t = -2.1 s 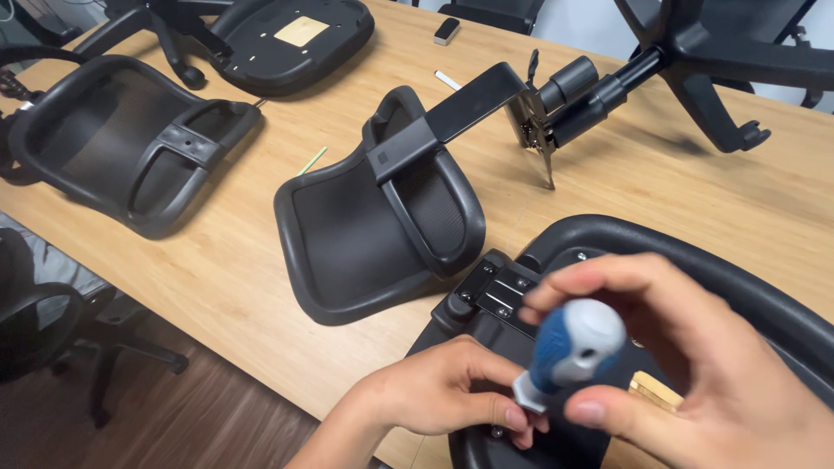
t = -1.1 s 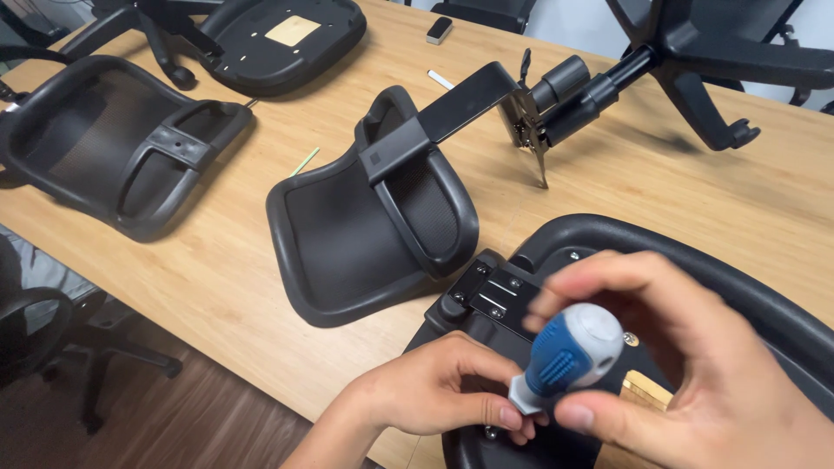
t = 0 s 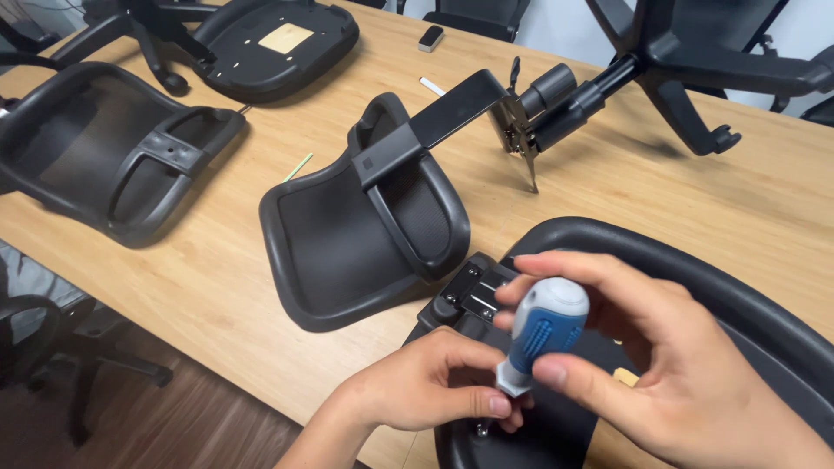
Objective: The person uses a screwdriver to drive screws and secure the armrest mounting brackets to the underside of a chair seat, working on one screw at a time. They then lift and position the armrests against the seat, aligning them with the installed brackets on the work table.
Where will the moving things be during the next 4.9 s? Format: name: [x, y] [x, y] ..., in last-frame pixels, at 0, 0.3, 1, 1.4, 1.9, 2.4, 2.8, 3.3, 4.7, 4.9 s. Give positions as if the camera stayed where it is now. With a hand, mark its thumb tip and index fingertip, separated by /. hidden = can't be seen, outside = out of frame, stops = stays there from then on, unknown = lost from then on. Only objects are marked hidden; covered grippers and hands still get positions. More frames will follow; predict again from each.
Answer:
blue and grey screwdriver: [532, 347] [530, 351] [575, 263] [539, 249] [521, 238] [493, 223] [477, 227] [480, 234] [505, 213] [511, 209]
left hand: [506, 411]/[522, 407] [507, 421]/[519, 411] [470, 284]/[478, 269] [457, 297]/[456, 278] [502, 288]/[503, 272] [478, 263]/[484, 252] [465, 269]/[474, 255] [468, 274]/[471, 265] [481, 251]/[488, 242] [490, 247]/[496, 240]
right hand: [538, 380]/[527, 269] [520, 385]/[542, 286] [574, 270]/[598, 196] [540, 250]/[552, 183] [500, 239]/[532, 189] [490, 220]/[500, 154] [475, 224]/[481, 157] [498, 219]/[478, 157] [512, 196]/[525, 134] [515, 195]/[528, 136]

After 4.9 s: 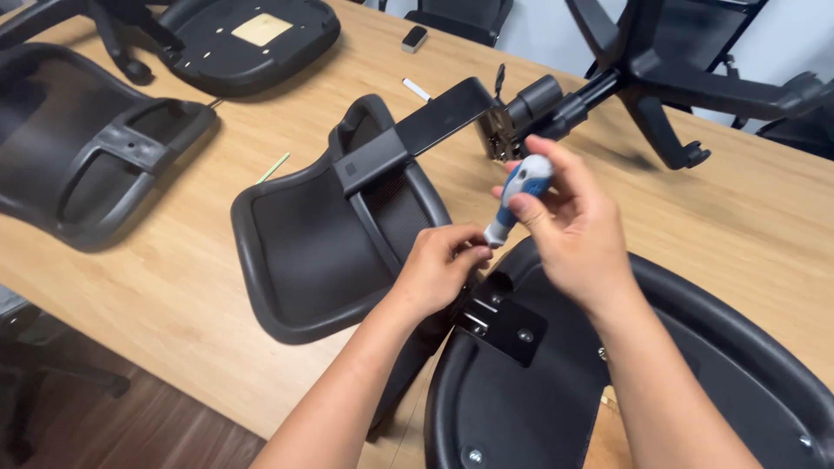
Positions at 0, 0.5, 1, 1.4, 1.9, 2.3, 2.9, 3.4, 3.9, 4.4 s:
blue and grey screwdriver: [508, 212] [505, 219] [502, 219] [497, 219] [508, 232] [558, 258] [688, 360] outside outside outside
left hand: [484, 249]/[490, 242] [488, 252]/[490, 244] [486, 256]/[489, 245] [479, 256]/[484, 252] [498, 259]/[503, 262] [521, 280]/[522, 275] [629, 336]/[657, 289] [693, 454]/[703, 393] outside/[709, 396] [700, 466]/[708, 393]
right hand: [515, 198]/[529, 141] [524, 204]/[518, 145] [519, 203]/[512, 147] [498, 204]/[502, 159] [523, 216]/[534, 169] [577, 244]/[580, 209] [684, 382]/[686, 353] outside outside outside

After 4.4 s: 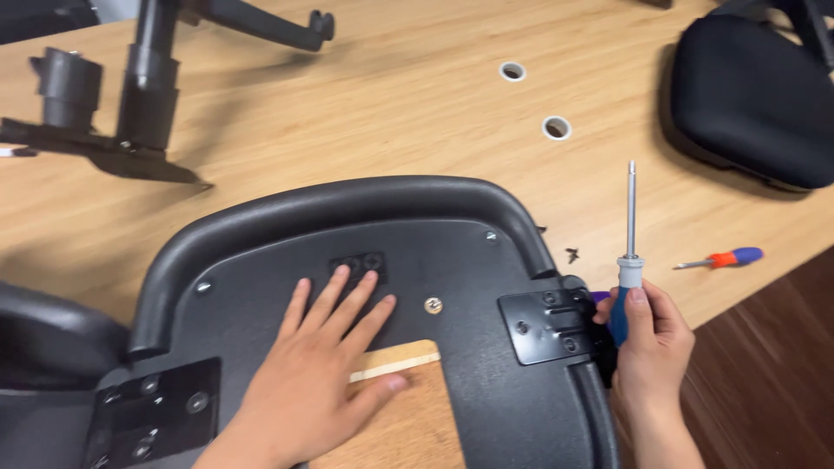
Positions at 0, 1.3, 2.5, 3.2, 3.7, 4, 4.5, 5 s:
blue and grey screwdriver: [629, 276] [443, 368] [615, 252] [617, 284] stops
black chair seat with armrests: [384, 391] [348, 417] [417, 371] [417, 371] [383, 427] [357, 389] [366, 303] [331, 212]
left hand: [403, 379]/[386, 300] [348, 371]/[344, 329] [601, 274]/[589, 254] [579, 213]/[577, 197] [336, 335]/[327, 304] [324, 356]/[310, 324] [384, 352]/[329, 336] [359, 124]/[316, 164]
right hand: [631, 291]/[621, 280] [451, 386]/[456, 339] [614, 263]/[621, 252] [599, 294]/[593, 262] [476, 309]/[468, 258] [465, 262]/[456, 229] [445, 201]/[439, 202] [466, 228]/[460, 126]

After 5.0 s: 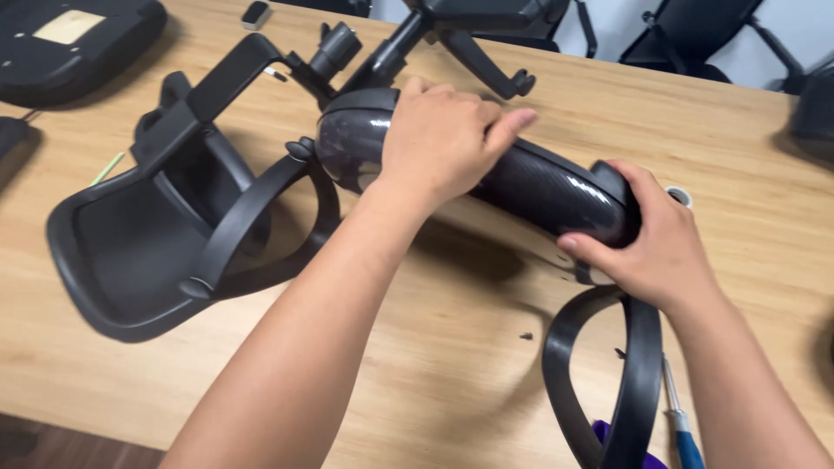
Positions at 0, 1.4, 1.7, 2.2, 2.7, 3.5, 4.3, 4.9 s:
black chair seat with armrests: [480, 176] [468, 177] [475, 174] [483, 173] [490, 172] [475, 145] [436, 297] [429, 301]
left hand: [537, 123]/[486, 142] [371, 171]/[345, 114] [355, 196]/[331, 145] [366, 235]/[342, 196] [297, 289]/[294, 266] [270, 230]/[263, 236] [253, 202]/[259, 130] [290, 205]/[290, 197]
right hand: [568, 249]/[605, 170] [571, 255]/[634, 192] [550, 280]/[624, 220] [530, 333]/[569, 290] [548, 377]/[552, 371] [675, 324]/[671, 321] [641, 245]/[677, 195] [618, 253]/[652, 207]

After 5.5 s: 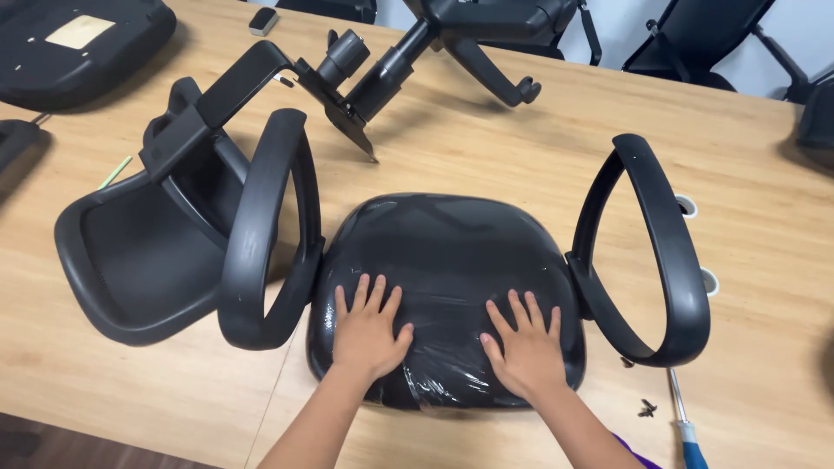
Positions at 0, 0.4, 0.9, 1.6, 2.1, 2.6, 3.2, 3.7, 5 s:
black chair seat with armrests: [446, 300] [446, 300] [446, 300] [446, 300] [446, 300] [446, 300] [446, 300] [446, 300] [427, 318]
left hand: [410, 321]/[396, 280] [420, 316]/[402, 289] [417, 310]/[408, 272] [412, 316]/[402, 279] [400, 357]/[392, 318] [410, 333]/[404, 302] [368, 252]/[365, 227] [343, 256]/[343, 231] [306, 170]/[289, 145]
right hand: [484, 336]/[492, 302] [466, 320]/[475, 294] [466, 316]/[468, 281] [474, 328]/[472, 306] [462, 353]/[464, 337] [457, 366]/[454, 341] [492, 305]/[495, 284] [449, 324]/[450, 303] [380, 327]/[402, 293]

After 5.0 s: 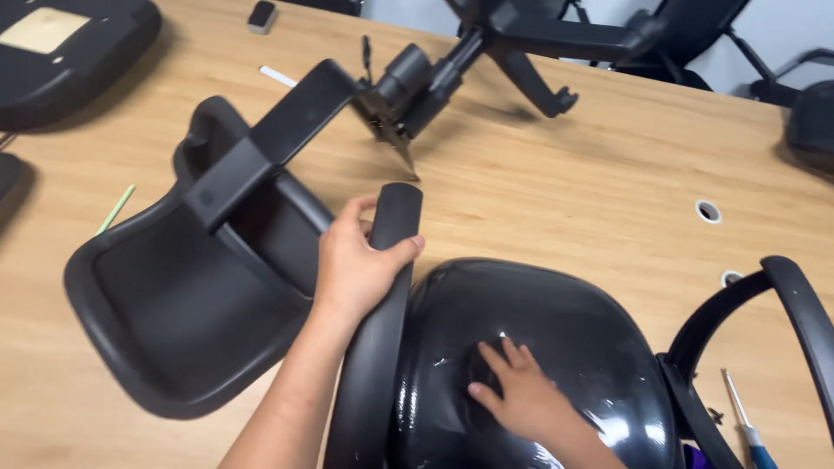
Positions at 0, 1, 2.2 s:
black chair seat with armrests: [534, 384] [620, 303] [711, 260]
left hand: [422, 240]/[385, 202] [514, 196]/[499, 161] [593, 186]/[598, 174]
right hand: [472, 390]/[484, 345] [823, 300]/outside [790, 240]/[819, 213]

